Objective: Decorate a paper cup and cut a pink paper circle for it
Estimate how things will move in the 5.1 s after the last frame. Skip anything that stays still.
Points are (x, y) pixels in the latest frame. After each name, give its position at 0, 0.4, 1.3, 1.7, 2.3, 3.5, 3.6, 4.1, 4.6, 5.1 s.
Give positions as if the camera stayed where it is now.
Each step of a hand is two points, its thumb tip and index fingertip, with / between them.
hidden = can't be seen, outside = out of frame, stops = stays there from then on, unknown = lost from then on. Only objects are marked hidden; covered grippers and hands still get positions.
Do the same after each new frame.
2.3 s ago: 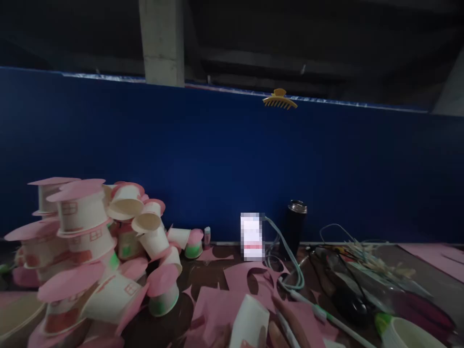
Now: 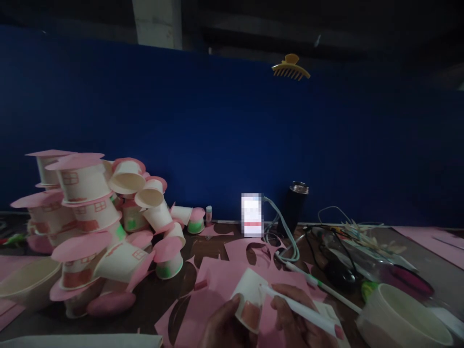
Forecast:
left hand: (243, 293)/(255, 288) (245, 297)/(252, 300) (251, 301)/(260, 303) (251, 301)/(261, 301) (251, 302)/(259, 305) (250, 302)/(257, 304) (250, 302)/(255, 306) (250, 303)/(257, 308) (248, 302)/(255, 311) (247, 299)/(255, 302)

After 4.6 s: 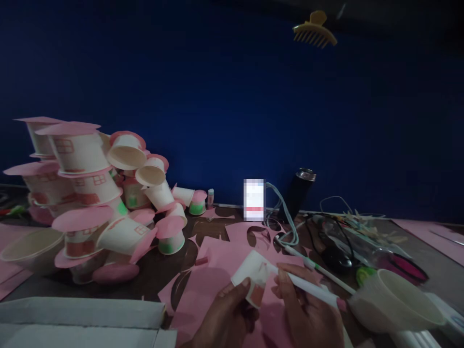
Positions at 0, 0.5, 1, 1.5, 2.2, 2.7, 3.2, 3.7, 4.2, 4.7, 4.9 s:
white marker with pink end: (304, 284) (304, 284) (304, 284) (300, 287) (295, 292) (299, 289) (305, 289) (300, 287) (304, 287) (301, 288) (299, 287)
left hand: (249, 278)/(256, 287) (248, 276)/(256, 278) (247, 275)/(254, 276) (248, 276)/(253, 276) (249, 277)/(255, 279) (247, 277)/(252, 277) (248, 275)/(251, 277) (247, 276)/(253, 276) (248, 276)/(251, 277) (250, 278)/(257, 281) (250, 278)/(257, 280)
right hand: (283, 276)/(277, 270) (284, 276)/(278, 271) (282, 277)/(277, 272) (279, 279)/(273, 276) (272, 284)/(267, 278) (275, 280)/(271, 277) (284, 278)/(279, 273) (278, 279)/(272, 275) (281, 278)/(276, 276) (278, 278)/(272, 272) (278, 278)/(272, 272)

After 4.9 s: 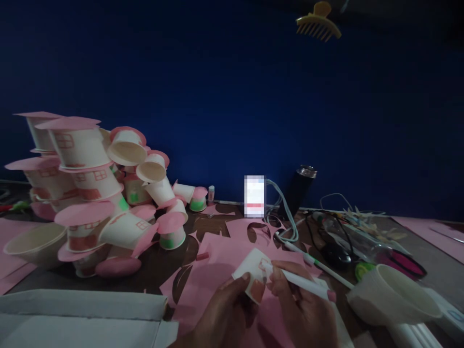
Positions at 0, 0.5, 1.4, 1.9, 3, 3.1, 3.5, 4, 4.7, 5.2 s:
white marker with pink end: (299, 280) (299, 280) (302, 279) (306, 279) (301, 279) (300, 279) (298, 281) (300, 263) (283, 275) (311, 294)
left hand: (250, 272)/(257, 274) (250, 273)/(257, 276) (250, 271)/(257, 270) (250, 272)/(258, 272) (250, 273)/(256, 273) (250, 273)/(256, 274) (250, 272)/(255, 274) (247, 268)/(250, 268) (259, 281)/(264, 269) (249, 272)/(255, 272)
right hand: (278, 272)/(272, 267) (278, 272)/(271, 267) (281, 271)/(275, 270) (285, 269)/(279, 265) (279, 272)/(273, 271) (277, 272)/(271, 272) (276, 273)/(270, 275) (291, 253)/(286, 242) (265, 267)/(265, 256) (289, 280)/(281, 264)

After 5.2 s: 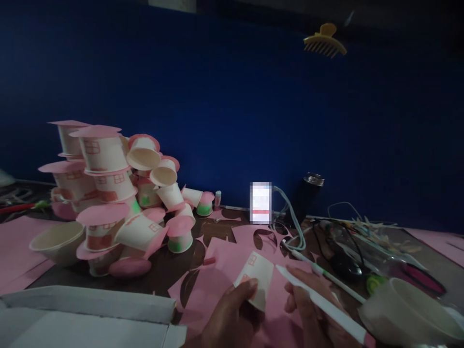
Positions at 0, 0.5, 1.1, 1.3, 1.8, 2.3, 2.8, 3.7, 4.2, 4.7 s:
white marker with pink end: (323, 304) (316, 299) (314, 297) (312, 296) (309, 299) (306, 301) (318, 298) (311, 297) stops
right hand: (300, 289)/(291, 272) (289, 284)/(284, 275) (289, 282)/(283, 275) (288, 283)/(283, 275) (284, 286)/(278, 279) (281, 289)/(274, 283) (290, 283)/(285, 277) stops

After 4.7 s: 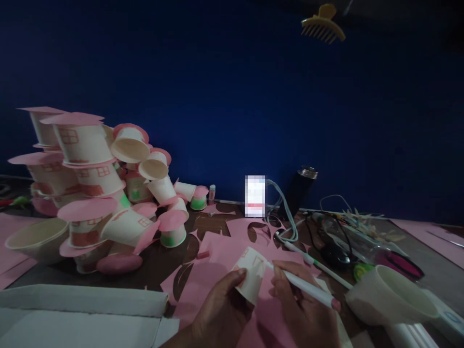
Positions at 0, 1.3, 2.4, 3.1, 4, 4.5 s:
white marker with pink end: (302, 284) (299, 290) (295, 294) (299, 291) stops
right hand: (278, 273)/(273, 266) (273, 278)/(267, 274) (270, 285)/(265, 275) (272, 279)/(266, 275) (276, 280)/(270, 271) (274, 279)/(268, 270)

